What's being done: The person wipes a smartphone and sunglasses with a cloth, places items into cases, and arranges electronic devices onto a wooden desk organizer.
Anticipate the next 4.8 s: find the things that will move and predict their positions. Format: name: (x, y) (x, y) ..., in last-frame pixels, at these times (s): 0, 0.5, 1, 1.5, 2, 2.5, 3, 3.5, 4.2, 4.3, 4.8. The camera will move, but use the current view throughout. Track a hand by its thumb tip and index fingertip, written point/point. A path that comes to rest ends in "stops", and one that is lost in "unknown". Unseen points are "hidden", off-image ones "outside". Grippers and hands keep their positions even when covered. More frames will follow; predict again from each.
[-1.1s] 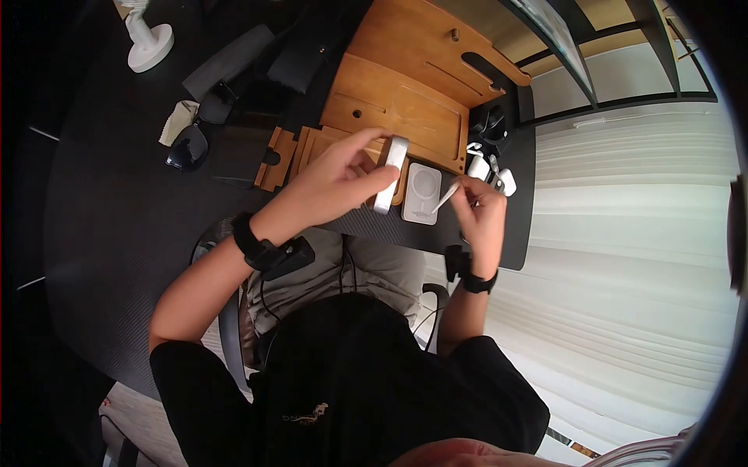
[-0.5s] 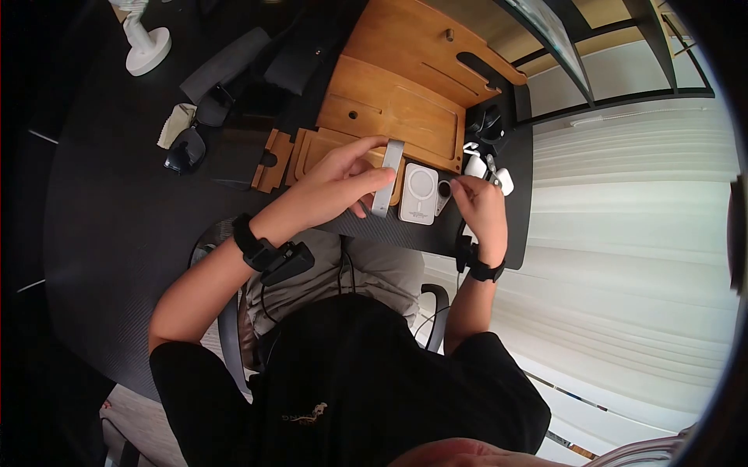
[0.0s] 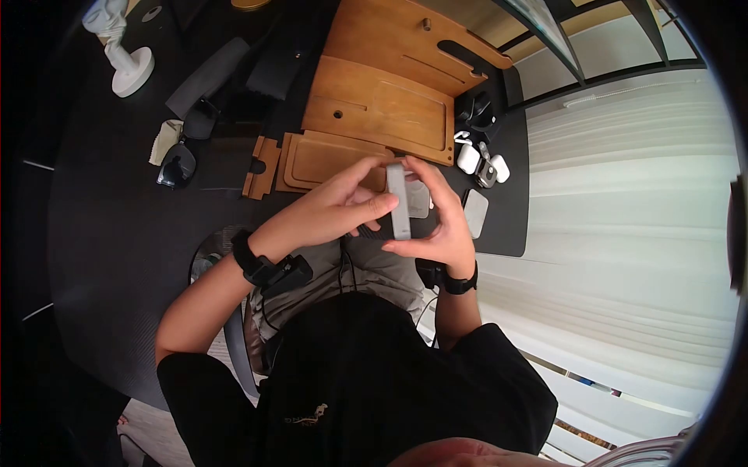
silver tin base with dark lining: (399, 201) (497, 214) (487, 214) (479, 210) stops
silver tin lid: (475, 214) (475, 214) (466, 205) (454, 198) stops
black folded headphones: (476, 111) (476, 111) (476, 111) (476, 111) (480, 107) (412, 173) (376, 176) (375, 176) (363, 166) stops
small black box: hidden hidden hidden hidden hidden (452, 168) (422, 174) (429, 179) (494, 140) (493, 140) hidden
left hand: (394, 199)/(388, 163) (386, 200)/(392, 175) (386, 200)/(388, 183) (383, 201)/(391, 190) (383, 202)/(391, 191) (392, 192)/(391, 158) (379, 186)/(379, 141) (380, 186)/(382, 141) (373, 170)/(373, 140) stops
right hand: (385, 245)/(408, 160) (475, 235)/(503, 193) (467, 235)/(492, 195) (497, 135)/(506, 128) (494, 116)/(499, 113) (433, 173)/(448, 150) (398, 184)/(418, 149) (415, 181)/(436, 149) (490, 134)/(498, 127) (489, 134)/(499, 127) (470, 131)/(480, 114)

